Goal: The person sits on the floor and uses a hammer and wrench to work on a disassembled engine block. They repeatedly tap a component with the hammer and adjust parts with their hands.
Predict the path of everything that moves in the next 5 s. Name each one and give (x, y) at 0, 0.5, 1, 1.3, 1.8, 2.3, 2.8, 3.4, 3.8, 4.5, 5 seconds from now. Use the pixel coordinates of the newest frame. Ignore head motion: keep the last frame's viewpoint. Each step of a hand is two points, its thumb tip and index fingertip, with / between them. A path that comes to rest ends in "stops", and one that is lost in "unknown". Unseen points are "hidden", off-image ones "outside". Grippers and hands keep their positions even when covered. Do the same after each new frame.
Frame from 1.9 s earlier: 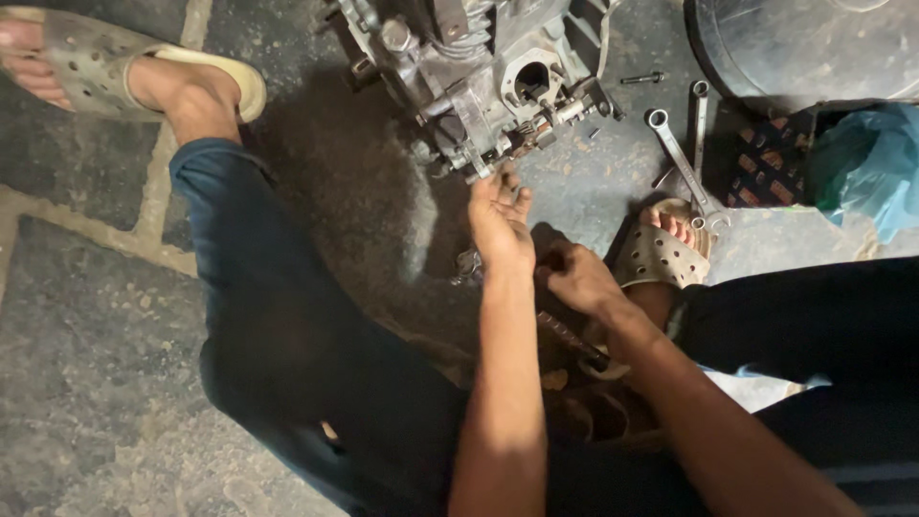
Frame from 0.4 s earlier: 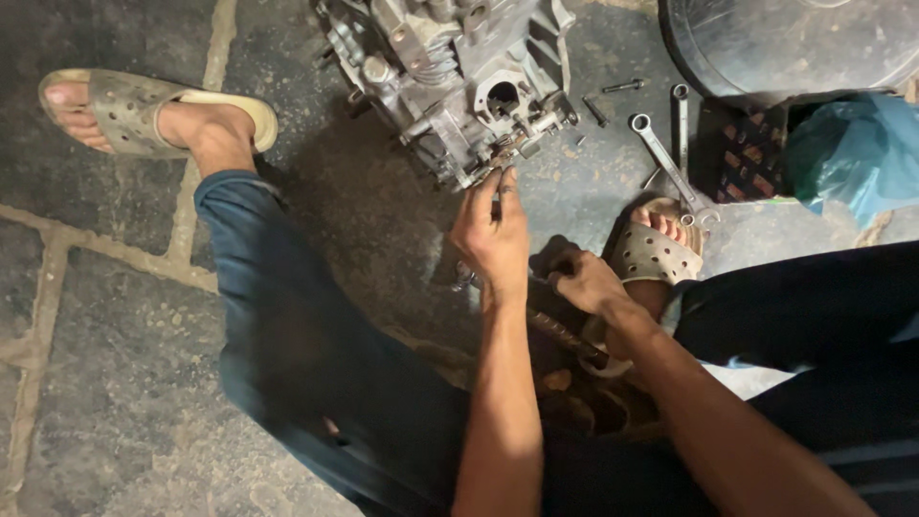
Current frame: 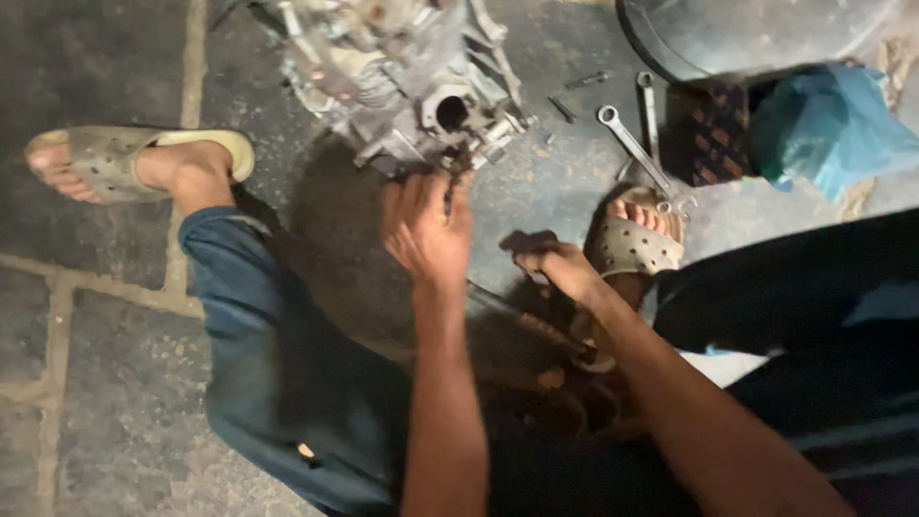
left hand: (461, 178)/(443, 172) (462, 193)/(447, 182) (494, 204)/(479, 192) (499, 199)/(478, 188) (503, 202)/(480, 187) (496, 199)/(473, 186) (523, 200)/(488, 166) (487, 183)/(482, 137) (489, 181)/(484, 124) (484, 194)/(479, 146) (475, 219)/(482, 191)
right hand: (526, 258)/(519, 254) (549, 259)/(561, 239) (529, 225)/(520, 224) (524, 183)/(508, 196) (512, 178)/(504, 189) (502, 178)/(502, 187) (504, 176)/(497, 181) (503, 181)/(501, 193) (495, 179)/(489, 189) (487, 189)/(473, 186) (486, 182)/(479, 195)

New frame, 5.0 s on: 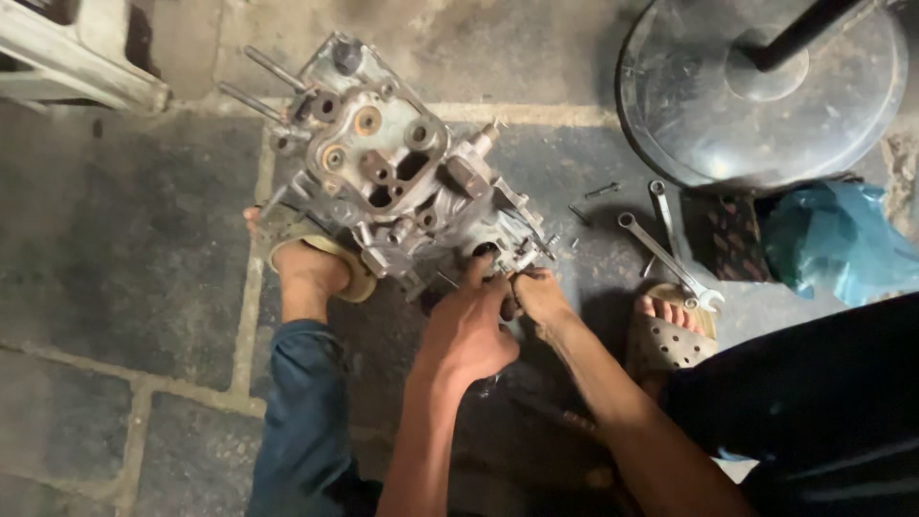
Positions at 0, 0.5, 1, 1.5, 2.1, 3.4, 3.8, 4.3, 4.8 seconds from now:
ball-peen hammer: (540, 406) (540, 406) (540, 406) (540, 406) (540, 406) (580, 373) (560, 362) (540, 366) (524, 367)
left hand: (493, 333)/(499, 310) (496, 324)/(503, 284) (508, 327)/(512, 301) (515, 289)/(504, 264) (521, 313)/(502, 293) (505, 318)/(479, 266) (522, 275)/(499, 261) (529, 277)/(504, 281) (538, 279)/(514, 282)
right hand: (513, 284)/(507, 295) (533, 303)/(518, 331) (537, 312)/(528, 335) (529, 325)/(535, 341) (539, 436)/(540, 398) (564, 361)/(564, 360) (550, 359)/(531, 376) (543, 379)/(517, 383) (530, 375)/(505, 373)

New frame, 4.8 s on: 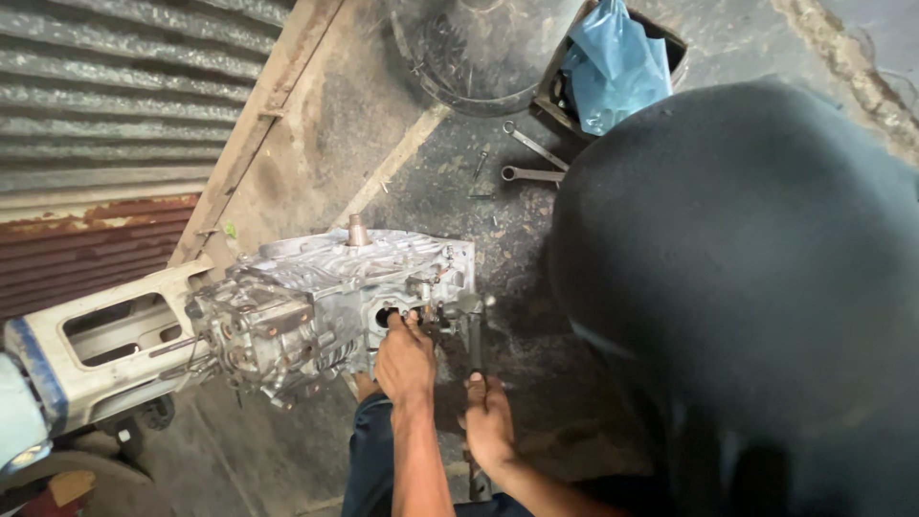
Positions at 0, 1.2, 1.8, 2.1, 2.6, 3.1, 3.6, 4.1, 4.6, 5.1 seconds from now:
ball-peen hammer: (475, 372) (486, 365) (499, 368) stops
left hand: (411, 317)/(403, 329) (432, 381)/(436, 375) (439, 379)/(442, 370) (439, 379)/(445, 372) (448, 378)/(452, 369) (454, 369)/(457, 359) (463, 365)/(467, 355) (468, 362)/(471, 352) (479, 356)/(483, 347) (486, 354)/(491, 347)
right hand: (476, 378)/(466, 385) (444, 327)/(451, 325) (410, 327)/(411, 334) (422, 314)/(427, 322) (413, 330)/(412, 332) (409, 317)/(413, 324) (403, 319)/(408, 331) (401, 321)/(406, 332) (406, 316)/(412, 331) (413, 319)/(420, 327)

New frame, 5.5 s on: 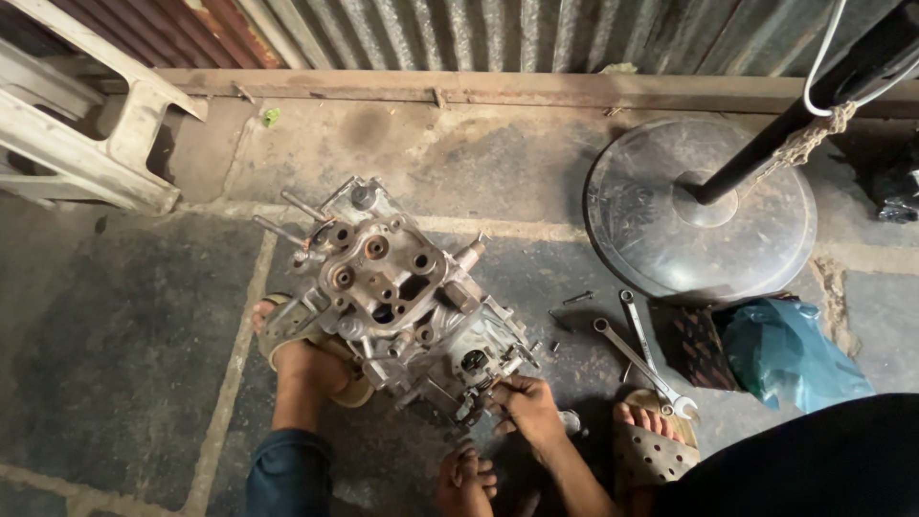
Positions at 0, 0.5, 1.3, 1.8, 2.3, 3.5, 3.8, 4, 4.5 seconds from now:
left hand: (469, 456)/(469, 447) (474, 455)/(478, 445) (324, 355)/(312, 356) (325, 357)/(308, 354) (337, 356)/(312, 347) (517, 415)/(483, 357) (532, 427)/(501, 371) (553, 428)/(501, 378) (551, 414)/(530, 382)
right hand: (494, 390)/(486, 390) (492, 394)/(498, 391) (487, 404)/(497, 388) (489, 410)/(495, 381) (485, 407)/(485, 378) (470, 407)/(468, 393) (478, 399)/(474, 391) (481, 395)/(475, 397) (472, 375)/(461, 379)

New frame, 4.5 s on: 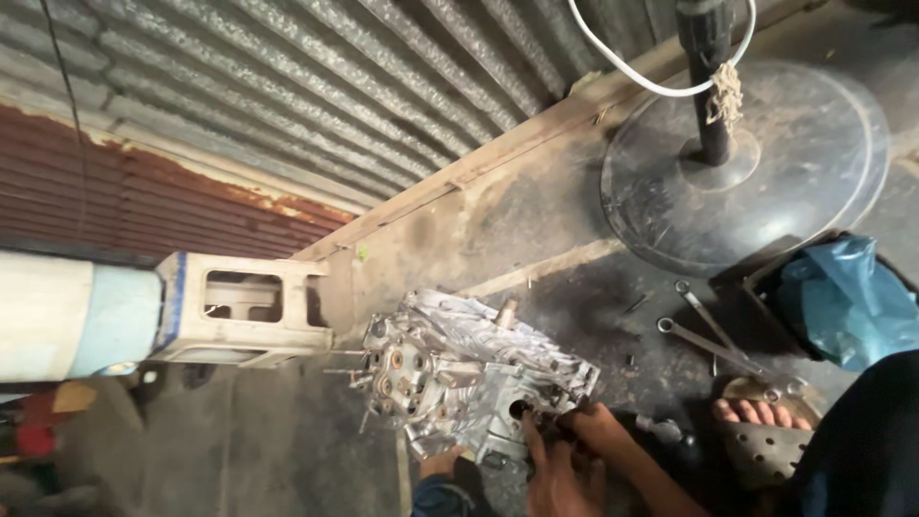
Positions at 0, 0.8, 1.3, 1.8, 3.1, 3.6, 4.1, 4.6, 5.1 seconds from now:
left hand: (603, 462)/(574, 434) (590, 453)/(566, 430) (595, 454)/(569, 430) (602, 460)/(574, 434) (607, 472)/(555, 415) (606, 461)/(579, 444) (608, 464)/(560, 415) (599, 461)/(574, 443) (605, 466)/(572, 444)

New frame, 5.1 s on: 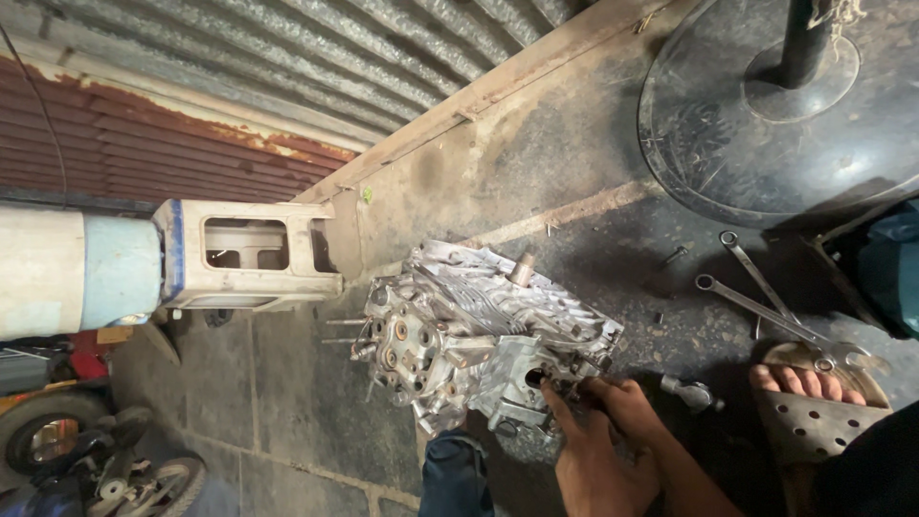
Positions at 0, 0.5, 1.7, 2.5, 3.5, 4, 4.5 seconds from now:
left hand: (641, 456)/(603, 426) (642, 452)/(599, 415) (653, 437)/(611, 393) (652, 439)/(610, 406) (614, 418)/(603, 402) (636, 425)/(605, 385) (636, 423)/(617, 390)
right hand: (590, 382)/(581, 391) (588, 386)/(580, 400) (595, 380)/(591, 383) (597, 374)/(592, 384) (602, 378)/(592, 384) (597, 389)/(593, 376) (611, 407)/(596, 369)

